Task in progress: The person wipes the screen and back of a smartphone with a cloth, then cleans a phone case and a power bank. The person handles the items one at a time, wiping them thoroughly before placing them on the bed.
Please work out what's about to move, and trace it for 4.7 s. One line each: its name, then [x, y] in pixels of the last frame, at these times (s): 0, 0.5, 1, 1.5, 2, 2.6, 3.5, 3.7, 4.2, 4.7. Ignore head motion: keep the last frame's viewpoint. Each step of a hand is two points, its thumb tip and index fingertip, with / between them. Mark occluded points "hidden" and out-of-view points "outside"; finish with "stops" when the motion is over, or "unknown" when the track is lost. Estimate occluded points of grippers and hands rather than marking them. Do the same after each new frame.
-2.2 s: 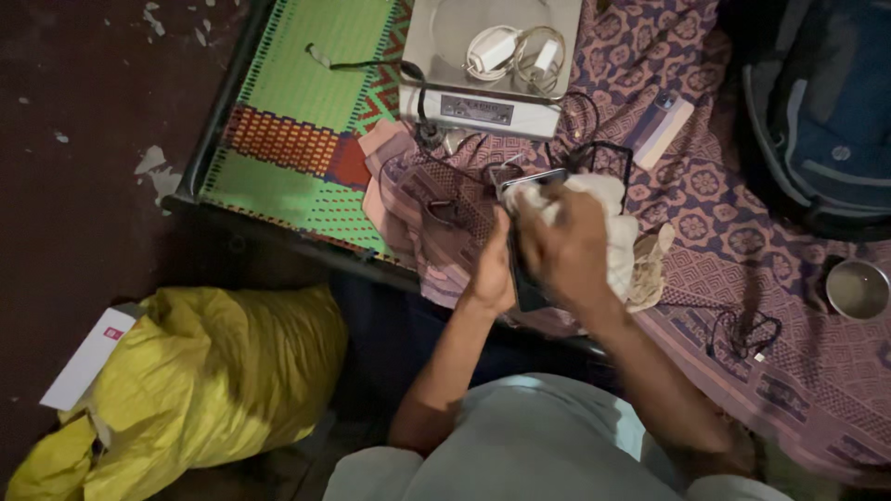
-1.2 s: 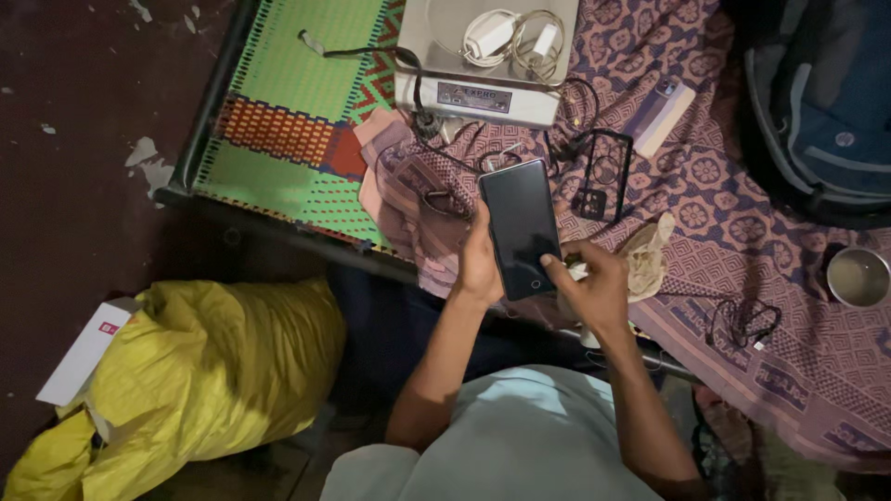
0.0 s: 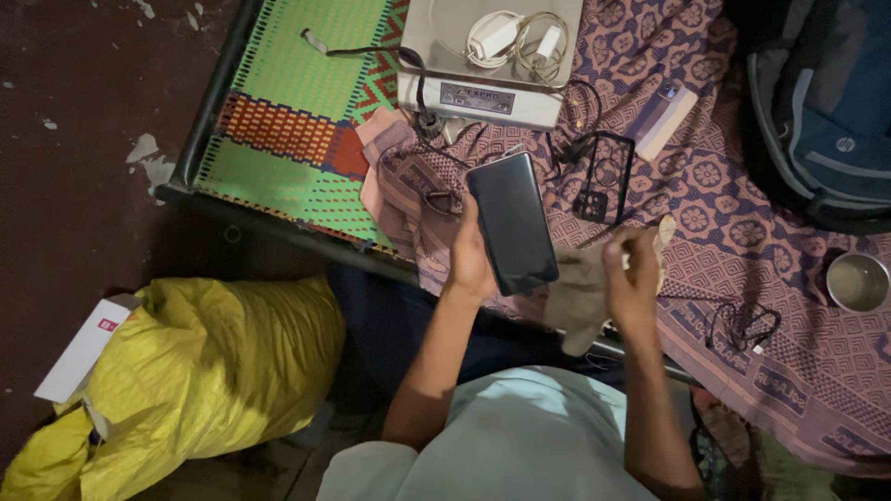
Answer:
silver-white smartphone: [511, 223] [529, 200] [498, 222] [530, 230] [559, 237] [543, 230] [514, 214] [531, 215] [564, 248] [568, 255]
white checked cloth: [585, 292] [590, 258] [588, 287] [568, 332] [600, 257] [574, 314] [568, 312] [564, 295] [564, 309] [576, 311]
left hand: [465, 194]/[525, 182] [485, 197]/[537, 194] [467, 181]/[496, 195] [508, 190]/[537, 191] [550, 198]/[566, 170] [533, 189]/[554, 176] [474, 190]/[504, 187] [502, 200]/[534, 198] [552, 204]/[556, 210] [557, 207]/[556, 223]
right hand: [608, 239]/[611, 239] [516, 269]/[509, 228] [624, 232]/[624, 219] [561, 306]/[571, 291] [595, 200]/[609, 190] [565, 254]/[579, 239] [548, 284]/[572, 248] [557, 260]/[574, 240] [561, 283]/[575, 254] [571, 275]/[578, 239]

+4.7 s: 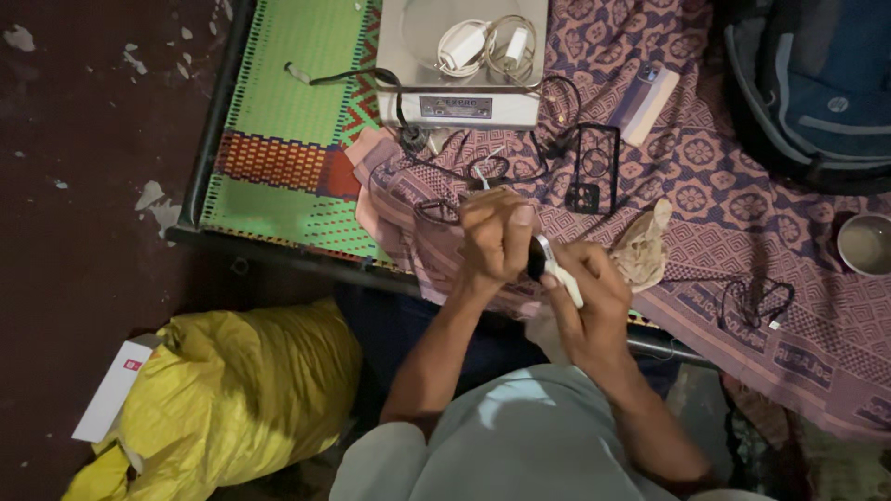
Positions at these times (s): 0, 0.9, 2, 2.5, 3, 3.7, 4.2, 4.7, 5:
silver-white smartphone: [540, 255] hidden [535, 227] [536, 254] [505, 231] [494, 225] [511, 250] [549, 247] [532, 228]
white checked cloth: [554, 309] [543, 256] [560, 267] [551, 228] [539, 278] [542, 286] [550, 257] [588, 296] [556, 294]
left hand: [521, 209]/[527, 224] [516, 212]/[521, 227] [506, 175]/[517, 174] [522, 196]/[525, 194] [448, 185]/[489, 194] [418, 175]/[464, 193] [437, 195]/[478, 210] [555, 240]/[536, 228] [522, 217]/[523, 204]
right hand: [546, 273]/[547, 237] [531, 250]/[535, 199] [553, 256]/[559, 239] [543, 225]/[541, 206] [528, 266]/[533, 215] [535, 261]/[538, 224] [541, 280]/[552, 266] [570, 234]/[572, 226] [552, 233]/[551, 218]

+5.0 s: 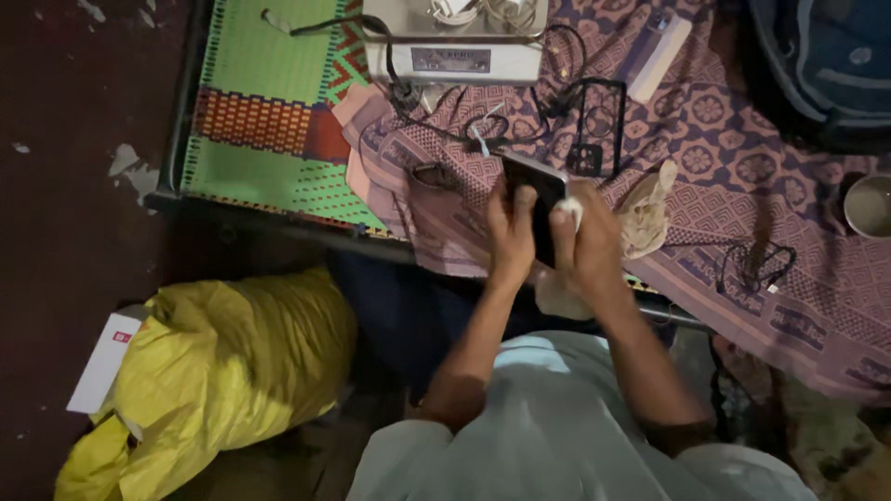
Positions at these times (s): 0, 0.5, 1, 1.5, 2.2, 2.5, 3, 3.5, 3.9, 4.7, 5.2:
silver-white smartphone: [537, 202] [538, 199] [511, 193] [508, 184] [505, 188] [526, 198] [519, 188] [532, 209] [535, 216] [506, 195] [556, 202]
white checked cloth: [562, 271] [580, 174] [546, 278] [575, 273] [609, 194] [619, 228] [605, 198] [591, 166] [568, 225] [579, 296] [549, 250]
left hand: [527, 189]/[528, 175] [537, 186]/[539, 173] [477, 167]/[500, 159] [448, 177]/[509, 133] [444, 177]/[510, 127] [478, 176]/[553, 139] [459, 168]/[537, 125] [487, 183]/[550, 165] [500, 184]/[563, 189] [476, 181]/[527, 164] [542, 240]/[547, 184]
right hand: [560, 207]/[559, 191] [563, 175]/[583, 122] [540, 251]/[548, 219] [572, 267]/[558, 235] [510, 264]/[511, 250] [526, 214]/[526, 202] [519, 245]/[511, 227] [547, 182]/[549, 165] [566, 170]/[571, 151] [588, 236]/[584, 234] [548, 244]/[545, 230]

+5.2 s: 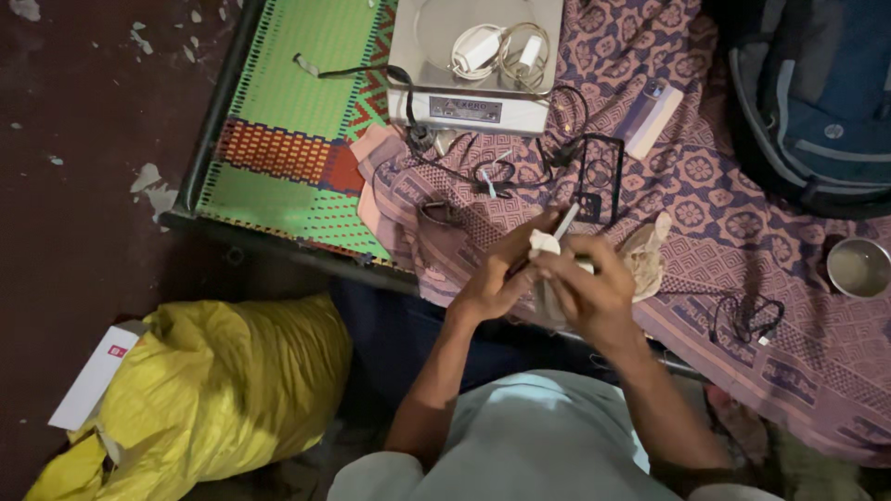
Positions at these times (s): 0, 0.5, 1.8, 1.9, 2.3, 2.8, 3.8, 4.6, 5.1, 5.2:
silver-white smartphone: [557, 234] [538, 244] [504, 228] [507, 232] [503, 232] [520, 234] [428, 219] [508, 227] stops
white checked cloth: [550, 278] [557, 273] [572, 272] [575, 257] [574, 261] [541, 259] [609, 295] [747, 261] [694, 136] [669, 137]
left hand: [543, 269]/[548, 218] [534, 273]/[542, 223] [447, 204]/[500, 184] [448, 207]/[494, 185] [443, 206]/[499, 178] [466, 209]/[525, 176] [384, 203]/[424, 169] [545, 241]/[540, 203] [583, 223]/[587, 214] [581, 228]/[585, 218]
right hand: [548, 273]/[546, 259] [570, 216]/[563, 207] [528, 310]/[523, 296] [533, 309]/[526, 297] [556, 283]/[561, 271] [546, 280]/[544, 261] [642, 263]/[636, 247] [845, 228]/[863, 216] [835, 151]/[854, 147] [776, 151]/[786, 157]

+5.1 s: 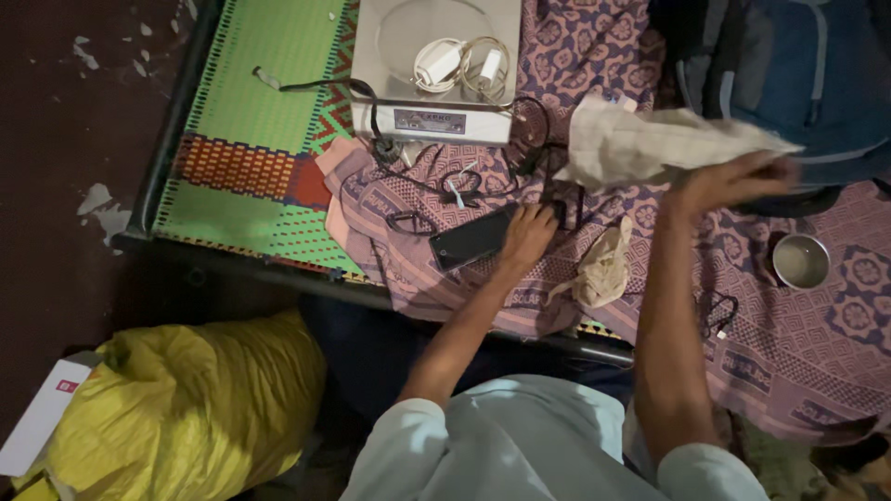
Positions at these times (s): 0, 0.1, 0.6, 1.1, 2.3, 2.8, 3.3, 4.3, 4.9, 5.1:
white checked cloth: [647, 146] [625, 147] [615, 170] stops
crumpled beige rag: [603, 269] [603, 269] [591, 264] [597, 263] [554, 276] [545, 260] [532, 244] [524, 275] [526, 245] [519, 274]
clear phone case with black rim: [562, 195] [558, 196] [479, 209] [467, 202] [472, 237] [478, 274] [476, 270] [500, 285] [491, 275] [481, 268]
left hand: [550, 229]/[553, 220] [549, 234]/[552, 224] [422, 176]/[436, 180] [415, 179]/[427, 176] [436, 198]/[471, 172] [517, 278]/[536, 241] [515, 281]/[527, 242] [535, 319]/[563, 262] [533, 298]/[546, 239] [518, 284]/[524, 223]
right hand: [774, 157]/[791, 153] [723, 158]/[733, 162] [601, 269]/[641, 263] [643, 270]/[643, 253] [612, 266]/[612, 257] [613, 238]/[616, 225] [608, 224]/[602, 223] [583, 228]/[575, 216] [586, 232]/[588, 219] [575, 243]/[570, 221]

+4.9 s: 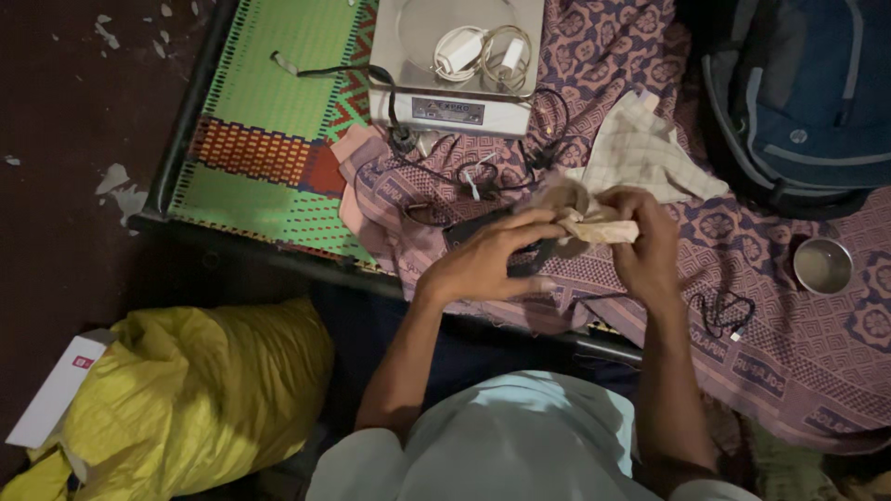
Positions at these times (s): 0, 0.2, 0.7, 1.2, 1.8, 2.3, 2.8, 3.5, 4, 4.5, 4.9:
crumpled beige rag: [582, 218] [568, 252] [560, 212] [577, 276] [522, 261] [518, 269] [517, 278] [507, 287] [520, 257] [512, 294] [535, 278]
clear phone case with black rim: [518, 262] [509, 253] [499, 258] [485, 235] [515, 247] [517, 255] [521, 257] [514, 255] [503, 230] [488, 227] [482, 220]
left hand: [549, 291]/[565, 232] [534, 277]/[544, 215] [538, 290]/[557, 222] [420, 172]/[486, 145] [477, 188]/[541, 181] [479, 197]/[545, 194] [475, 195]/[546, 187] [454, 185]/[530, 171] [441, 180]/[508, 171] [415, 183]/[478, 151] [407, 174]/[464, 140]
right hand: [605, 226]/[608, 213] [592, 238]/[588, 215] [557, 261]/[555, 251] [617, 254]/[601, 238] [509, 254]/[503, 229] [514, 262]/[524, 224] [512, 291]/[508, 251] [514, 319]/[500, 274] [497, 287]/[488, 242] [515, 328]/[500, 295] [537, 293]/[515, 276]

